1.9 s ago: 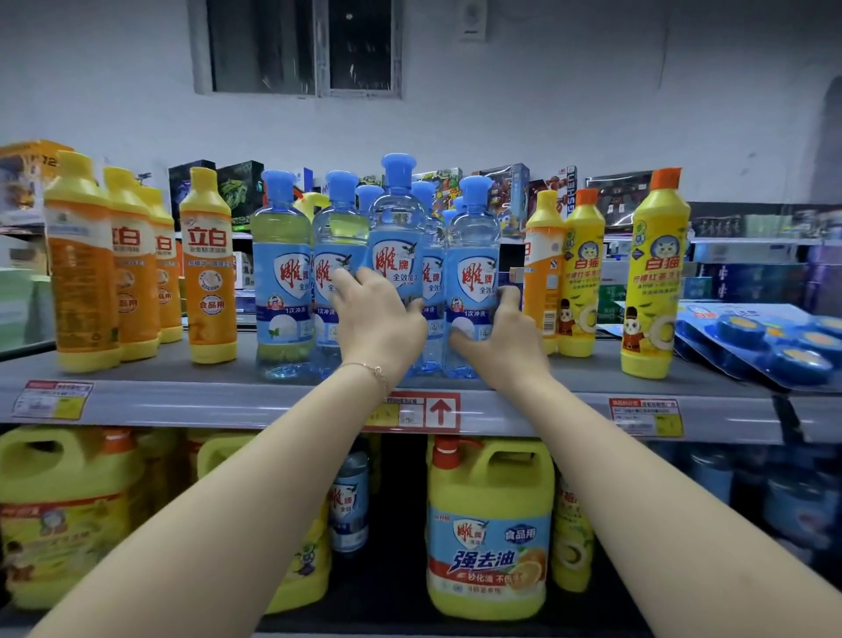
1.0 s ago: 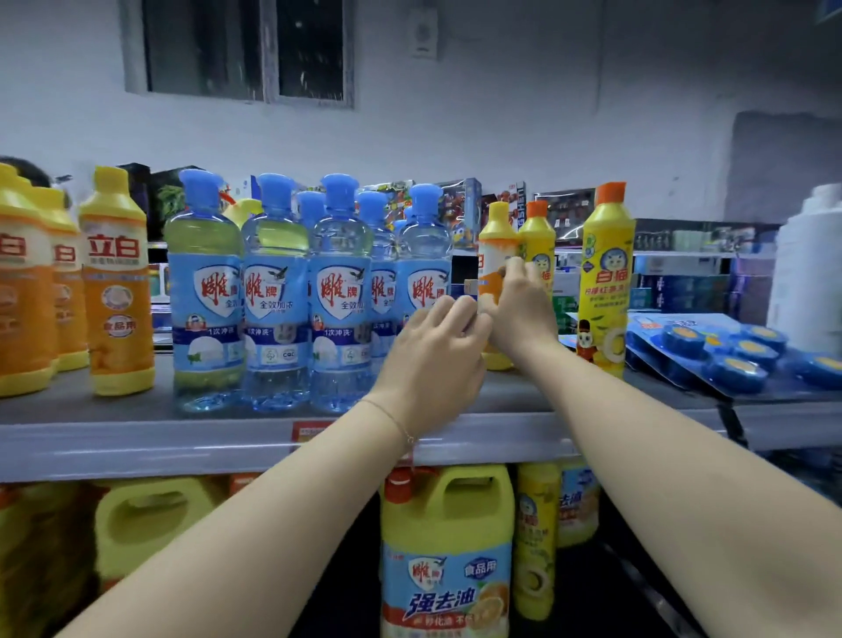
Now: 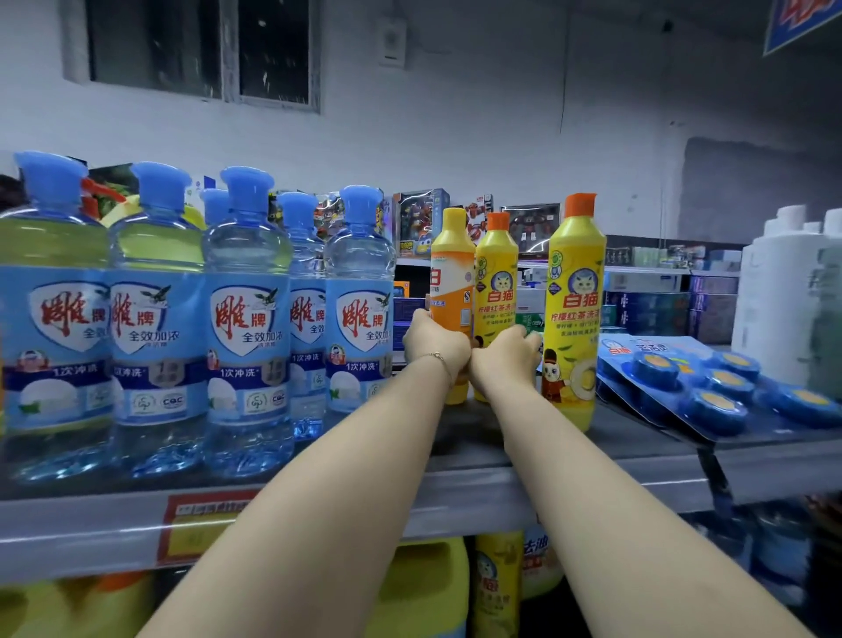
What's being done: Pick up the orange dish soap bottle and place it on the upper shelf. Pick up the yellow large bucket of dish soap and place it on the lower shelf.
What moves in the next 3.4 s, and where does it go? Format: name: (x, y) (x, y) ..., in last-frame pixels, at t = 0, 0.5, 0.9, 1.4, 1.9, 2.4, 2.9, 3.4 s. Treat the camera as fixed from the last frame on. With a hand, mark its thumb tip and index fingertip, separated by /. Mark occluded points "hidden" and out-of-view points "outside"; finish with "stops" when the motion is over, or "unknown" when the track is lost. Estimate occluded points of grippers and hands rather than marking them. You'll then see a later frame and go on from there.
orange dish soap bottle: (451, 303) (489, 248) (420, 228) outside outside outside outside outside
large yellow jug with blue label: (121, 213) (121, 213) (121, 213) (121, 213) (121, 213) (121, 213) (121, 213) (35, 322)
left hand: (467, 334)/(442, 321) (504, 293)/(476, 286) (480, 316)/(417, 260) outside outside outside outside (34, 186)/(26, 196)
right hand: (476, 347)/(521, 327) (468, 239)/(502, 251) (382, 201)/(430, 198) outside outside outside outside (19, 176)/(72, 148)

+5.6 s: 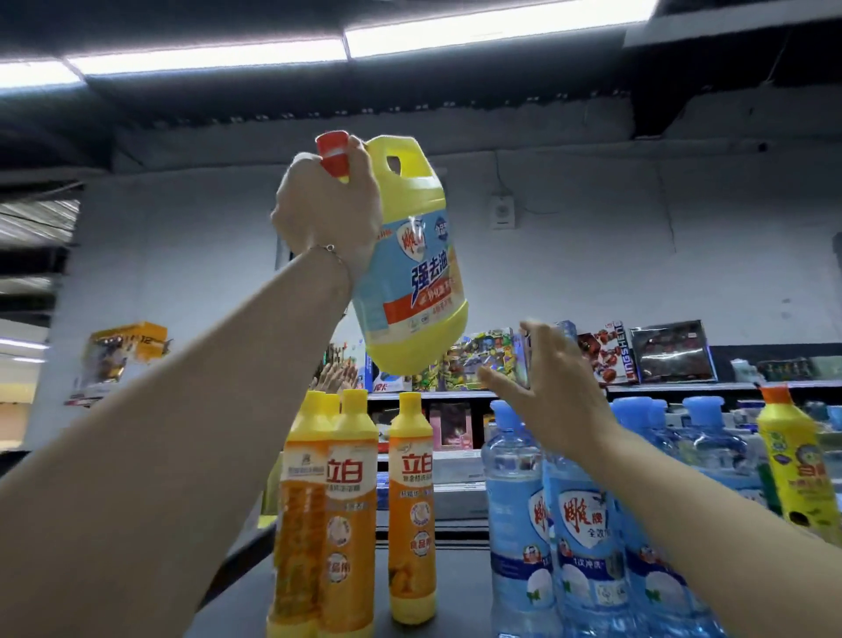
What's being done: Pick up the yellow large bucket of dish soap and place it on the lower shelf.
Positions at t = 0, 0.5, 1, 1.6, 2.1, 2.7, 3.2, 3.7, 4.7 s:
large yellow jug with blue label: hidden (349, 385) outside outside outside outside outside outside outside
right hand: (476, 370)/(516, 320) (379, 395)/(400, 378) outside/(549, 577) outside outside outside outside outside outside

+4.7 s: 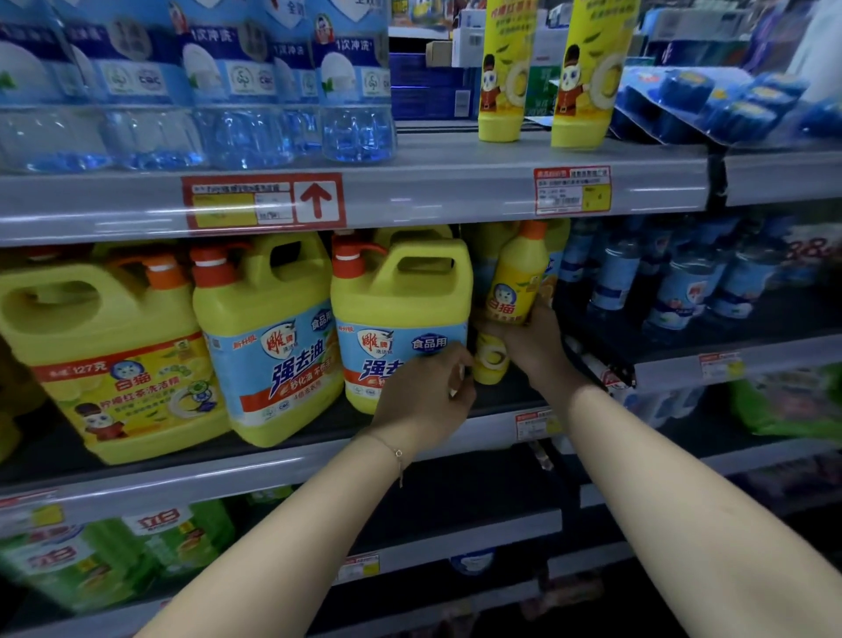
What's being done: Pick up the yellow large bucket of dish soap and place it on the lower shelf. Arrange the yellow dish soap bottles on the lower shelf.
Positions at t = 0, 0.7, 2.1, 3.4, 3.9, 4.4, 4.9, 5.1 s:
large yellow jug with blue label: (270, 342) (270, 342) (270, 342) (270, 342) (270, 342) (267, 339) (299, 317) (322, 306)
large yellow jug with blue label: (400, 322) (400, 322) (400, 322) (507, 314) (530, 300) stops
slim yellow bottle with orange cap: (510, 300) (512, 312) outside (503, 21) stops
large yellow jug with yellow label: hidden hidden hidden (394, 305) (394, 305) (397, 316) (404, 355) (408, 350)
left hand: (472, 375)/(473, 358) (528, 389)/(499, 322) (514, 76)/(484, 45) (503, 378)/(451, 319) (445, 392)/(442, 345) (266, 407)/(229, 376) (295, 371)/(257, 338) (329, 367)/(293, 312)
right hand: (475, 325)/(489, 304) (473, 358)/(484, 307) (492, 45)/(532, 17) (531, 328)/(555, 318) (438, 355)/(435, 308) (394, 342)/(421, 294) (427, 396)/(448, 344) (427, 388)/(452, 333)

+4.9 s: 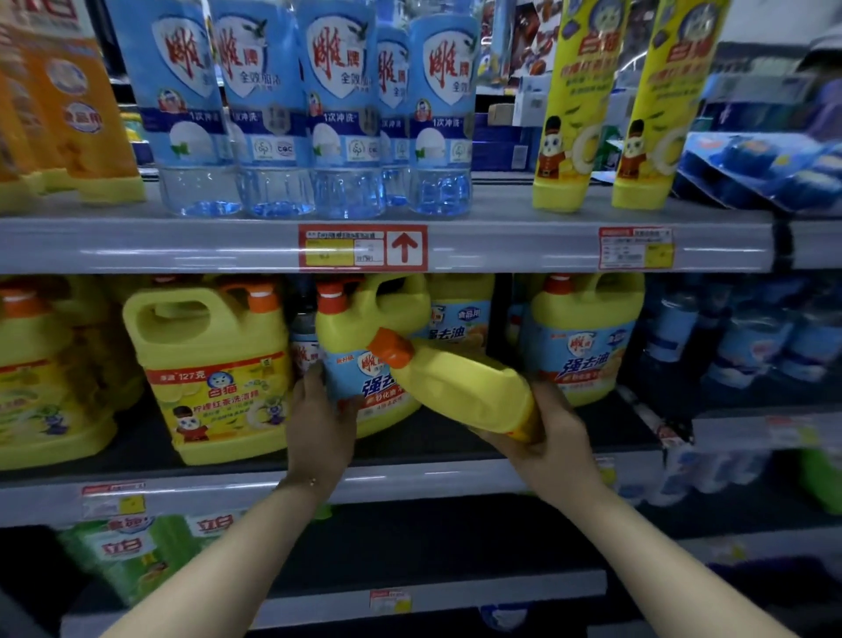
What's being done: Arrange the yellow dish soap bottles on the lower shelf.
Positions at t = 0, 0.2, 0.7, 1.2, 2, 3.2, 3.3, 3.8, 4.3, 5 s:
large yellow jug with blue label: (366, 345) (384, 337) (389, 345) stops
large yellow jug with yellow label: (463, 388) (472, 384) (336, 389) (70, 429) (41, 394) (45, 385) (37, 385) (43, 385) (57, 380) (71, 380)
large yellow jug with yellow label: (214, 372) (214, 372) (214, 372) (214, 372) (204, 375) (259, 364) stops
large yellow jug with blue label: hidden hidden hidden hidden hidden (173, 337) (174, 335) (191, 341) (192, 340) (181, 363)
left hand: (356, 395)/(326, 361) (385, 394)/(358, 340) (331, 471)/(312, 411) (64, 511)/(45, 457) (42, 445)/(6, 416) (58, 438)/(4, 428) (54, 438)/outside (51, 440)/outside (62, 433)/(3, 421) (73, 431)/(7, 414)
right hand: (480, 430)/(504, 382) (485, 422)/(512, 371) (362, 438)/(373, 357) (85, 464)/(126, 396) (99, 343)/(164, 316) (155, 370)/(168, 313) (145, 356)/(156, 298) (171, 358)/(146, 307) (153, 329)/(159, 292) (152, 348)/(154, 306)

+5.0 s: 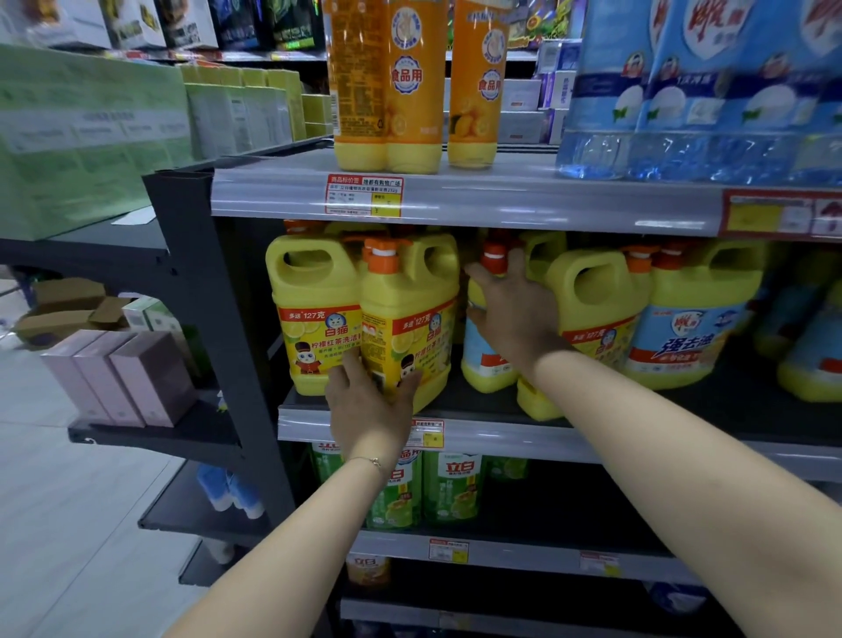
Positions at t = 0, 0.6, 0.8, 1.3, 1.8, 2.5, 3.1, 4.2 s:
large yellow jug with yellow label: (409, 325) (432, 314) (432, 313) (422, 307) stops
large yellow jug with yellow label: (592, 326) (592, 326) (592, 326) (592, 326) (592, 326) (592, 326) (592, 326) (618, 316)
large yellow jug with blue label: (497, 318) (494, 328) (494, 329) (490, 327) (459, 327) (499, 363) (694, 366) (739, 333)
left hand: (417, 369)/(356, 349) (446, 358)/(405, 343) (442, 351)/(407, 333) (517, 359)/(485, 332) (472, 348)/(442, 324) (491, 408)/(481, 366) (715, 410)/(686, 363) (671, 368)/(658, 342)
right hand: (473, 302)/(474, 264) (480, 301)/(478, 257) (478, 297)/(475, 256) (472, 295)/(464, 260) (501, 325)/(511, 289) (545, 367)/(542, 319) (794, 362)/(778, 331) (705, 371)/(687, 359)

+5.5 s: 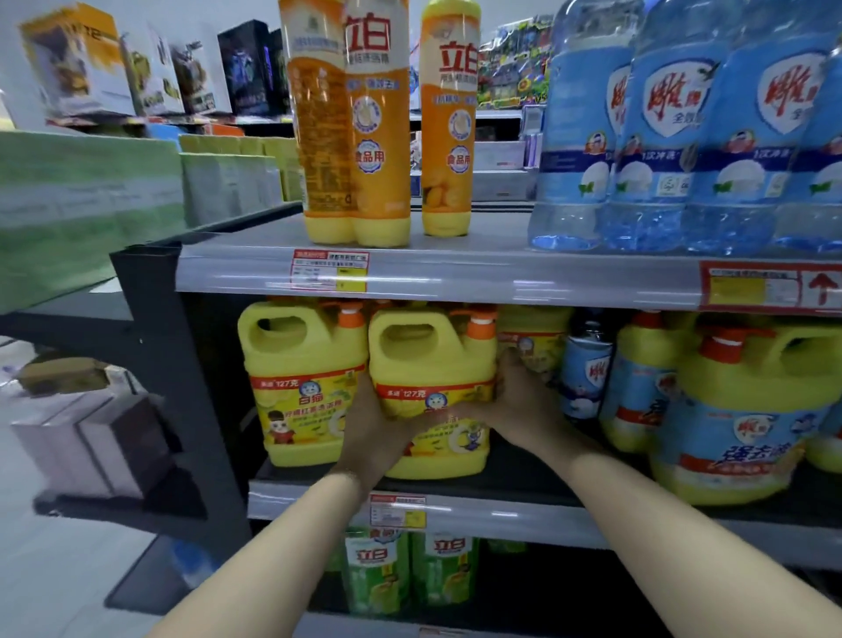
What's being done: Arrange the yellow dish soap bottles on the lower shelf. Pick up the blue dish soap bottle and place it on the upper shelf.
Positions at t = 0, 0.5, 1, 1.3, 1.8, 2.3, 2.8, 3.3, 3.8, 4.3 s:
large yellow jug with yellow label: (434, 392) (426, 393) (406, 398) (388, 398) (426, 380) stops
clear blue dish soap bottle: (585, 368) (585, 368) (585, 368) (585, 368) (585, 368) (588, 357) (594, 389) (672, 363) outside outside
left hand: (450, 410)/(390, 355) (424, 406)/(384, 403) (344, 433)/(313, 405) (324, 429)/(301, 410) (476, 458)/(473, 442) (601, 370)/(578, 360) (599, 402)/(577, 374) (692, 380)/(655, 331) outside outside
right hand: (444, 406)/(474, 360) (444, 411)/(450, 378) (424, 409)/(430, 378) (408, 407)/(429, 370) (508, 421)/(511, 417) (616, 426)/(610, 408) (628, 416)/(620, 376) (643, 425)/(625, 349) outside outside

